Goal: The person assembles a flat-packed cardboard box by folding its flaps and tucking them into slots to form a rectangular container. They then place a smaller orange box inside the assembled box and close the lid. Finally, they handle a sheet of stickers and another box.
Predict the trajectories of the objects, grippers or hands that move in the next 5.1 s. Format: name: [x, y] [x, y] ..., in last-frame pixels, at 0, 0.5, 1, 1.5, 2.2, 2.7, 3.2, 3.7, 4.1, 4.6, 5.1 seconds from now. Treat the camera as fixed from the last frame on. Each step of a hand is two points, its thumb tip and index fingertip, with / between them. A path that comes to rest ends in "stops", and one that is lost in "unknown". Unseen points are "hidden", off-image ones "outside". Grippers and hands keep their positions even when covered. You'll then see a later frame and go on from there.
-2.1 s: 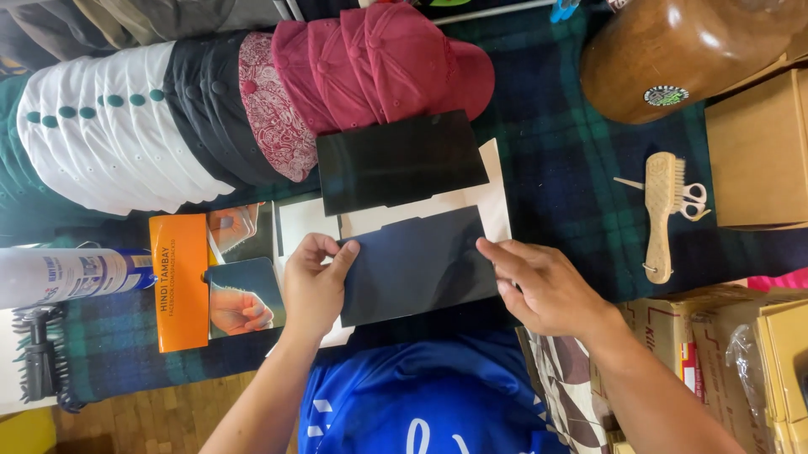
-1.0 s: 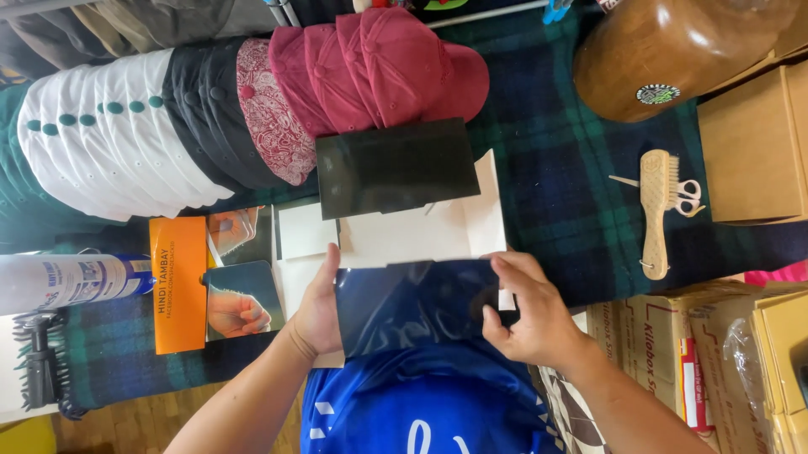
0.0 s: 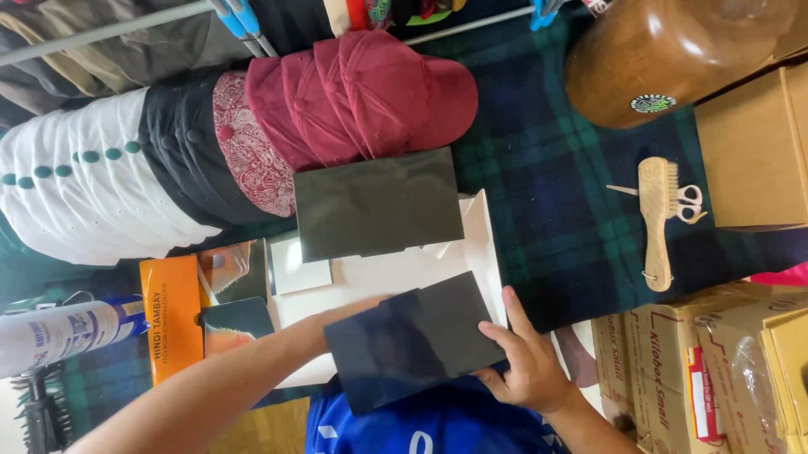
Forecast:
black and white cardboard box with orange printed lid: [366, 275] [364, 281] [361, 274] [372, 270] [374, 274] [369, 271] [355, 288] [357, 282] [358, 288] [362, 284] [355, 290]
left hand: [409, 308]/[415, 287] [429, 222]/[412, 195] [414, 222]/[400, 198] [362, 236]/[353, 217] [390, 230]/[384, 216] [374, 244]/[369, 233] [305, 301]/[281, 244] [303, 325]/[283, 226] [271, 241]/[282, 239] [311, 213]/[301, 212] [263, 227]/[257, 224]
right hand: [474, 375]/[488, 322] [461, 358]/[485, 311] [450, 368]/[473, 317] [416, 238]/[410, 191] [390, 200]/[395, 146] [421, 202]/[405, 147] [420, 223]/[406, 170] [420, 216]/[409, 162] [424, 213]/[406, 162] [431, 211]/[421, 161] [428, 215]/[419, 166]

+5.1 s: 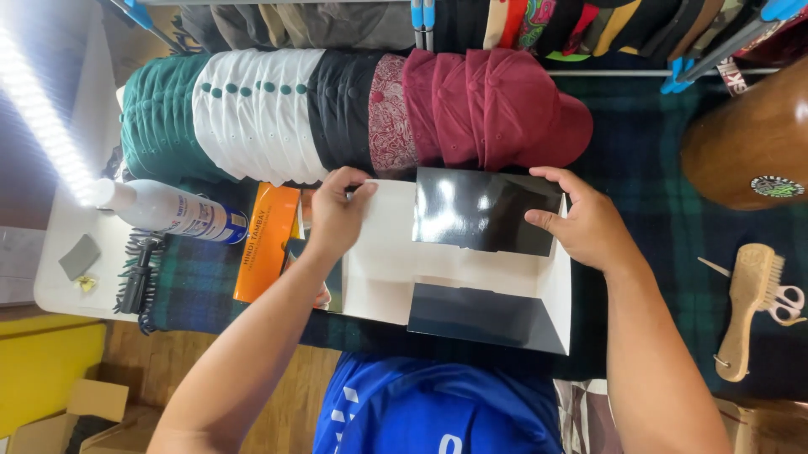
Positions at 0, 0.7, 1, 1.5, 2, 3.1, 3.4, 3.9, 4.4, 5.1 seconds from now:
black and white cardboard box with orange printed lid: [432, 262] [431, 262] [431, 265] [427, 245] [429, 245] [429, 245] [434, 244] [439, 253] [438, 268] [441, 272]
left hand: [373, 184]/[369, 181] [364, 200]/[367, 181] [379, 198]/[372, 186] [401, 182]/[408, 179] [414, 163]/[417, 164] [419, 170]/[410, 147] [424, 159]/[458, 156] [440, 171]/[456, 162] [425, 197]/[443, 192] [428, 201]/[489, 193]
right hand: [525, 216]/[530, 172] [524, 211]/[537, 162] [513, 281]/[509, 162] [519, 213]/[520, 167] [507, 238]/[517, 181] [585, 156]/[558, 144] [586, 214]/[574, 151] [561, 221]/[565, 181] [562, 210]/[554, 191] [563, 204]/[555, 195]

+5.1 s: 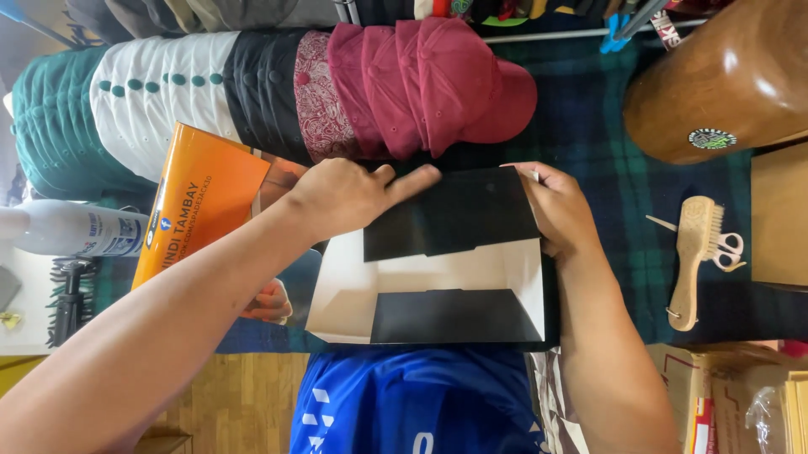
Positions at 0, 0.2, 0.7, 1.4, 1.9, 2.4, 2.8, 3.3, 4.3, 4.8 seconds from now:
black and white cardboard box with orange printed lid: [394, 259] [398, 264] [399, 275] [393, 269] [416, 274] [404, 267] [409, 256] [413, 249] [411, 257] [406, 255]
left hand: [370, 185]/[433, 170] [353, 212]/[443, 201] [376, 311]/[409, 218] [433, 215]/[399, 166] [434, 210]/[399, 182] [428, 221]/[405, 184] [426, 218]/[410, 178] [409, 193]/[404, 168] [437, 195]/[435, 180] [394, 215]/[414, 167]
right hand: [511, 173]/[503, 165] [507, 175]/[499, 167] [491, 189]/[488, 180] [557, 203]/[559, 201] [422, 268]/[427, 243] [447, 244]/[457, 255] [441, 268]/[477, 247] [484, 224]/[492, 220] [498, 212]/[502, 196] [492, 173]/[507, 201]

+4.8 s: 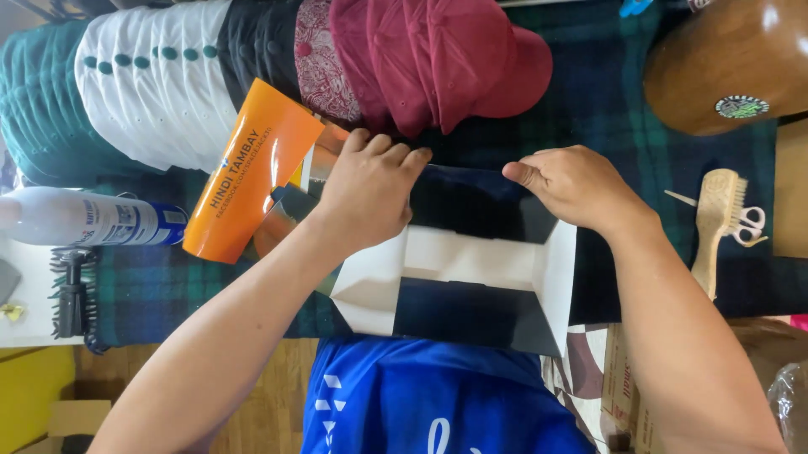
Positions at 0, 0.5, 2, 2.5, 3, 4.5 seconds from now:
black and white cardboard box with orange printed lid: [417, 246] [422, 243] [428, 241] [423, 241] [415, 247] [405, 230]
left hand: [403, 205]/[423, 154] [408, 168]/[412, 169] [451, 174]/[446, 178] [443, 164]/[432, 109] [294, 300]/[313, 264] [365, 293]/[324, 264]
right hand: [507, 159]/[521, 187] [495, 183]/[512, 187] [488, 188]/[488, 164] [473, 172]/[489, 176] [469, 182]/[480, 180] [419, 344]/[431, 252]

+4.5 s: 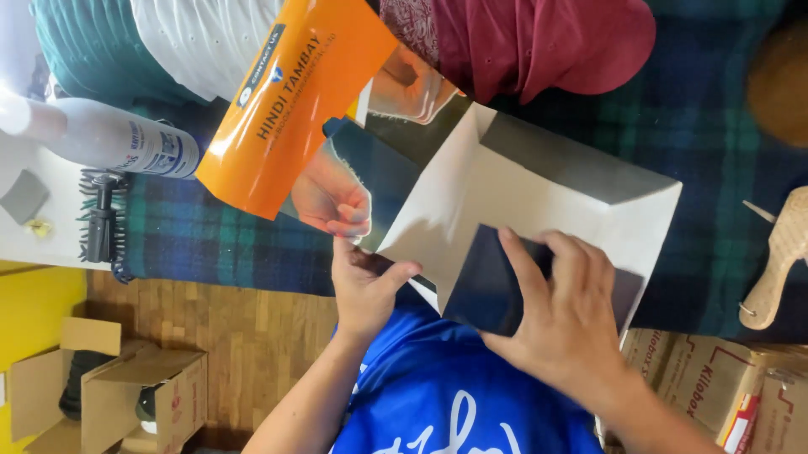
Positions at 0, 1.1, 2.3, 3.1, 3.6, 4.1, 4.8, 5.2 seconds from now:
black and white cardboard box with orange printed lid: [473, 202] [480, 228] [441, 201] [442, 208] [449, 217] [478, 225] [457, 197] [448, 189]
left hand: [418, 263]/[374, 224] [449, 302]/[449, 302] [441, 290]/[427, 268] [448, 295]/[426, 254] [447, 304]/[402, 253] [462, 328]/[407, 310] [440, 276]/[403, 250] [403, 281]/[409, 178]
right hand: [468, 324]/[507, 231] [472, 328]/[491, 236] [547, 309]/[585, 282] [538, 332]/[626, 233] [634, 353]/[579, 297] [581, 317]/[547, 271] [513, 278]/[501, 297] [455, 268]/[441, 272]

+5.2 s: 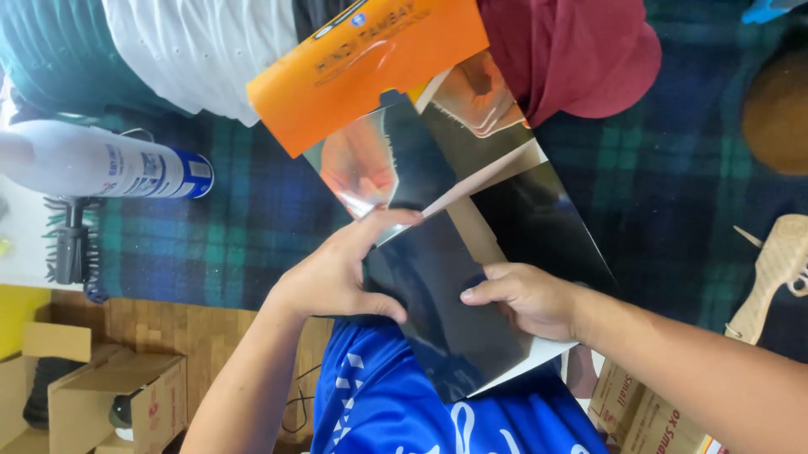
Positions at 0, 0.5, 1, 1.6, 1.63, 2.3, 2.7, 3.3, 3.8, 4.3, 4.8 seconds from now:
black and white cardboard box with orange printed lid: [454, 221] [445, 217] [450, 214] [451, 220] [454, 222] [410, 230] [413, 231] [427, 234] [422, 235] [425, 236] [440, 228]
left hand: [409, 320]/[416, 212] [405, 328]/[416, 230] [414, 321]/[414, 245] [414, 317]/[383, 257] [418, 327]/[379, 275] [479, 317]/[479, 304] [446, 314]/[450, 317] [475, 327]/[455, 330] [413, 149]/[429, 162] [439, 130]/[461, 135] [460, 119]/[486, 124]
right hand: [459, 300]/[444, 301] [452, 275]/[440, 277] [445, 288]/[431, 290] [433, 369]/[432, 294] [438, 367]/[432, 295] [512, 320]/[503, 313] [519, 306]/[518, 313] [524, 298]/[538, 278] [520, 308]/[539, 284] [528, 303]/[535, 298] [504, 309]/[517, 299]

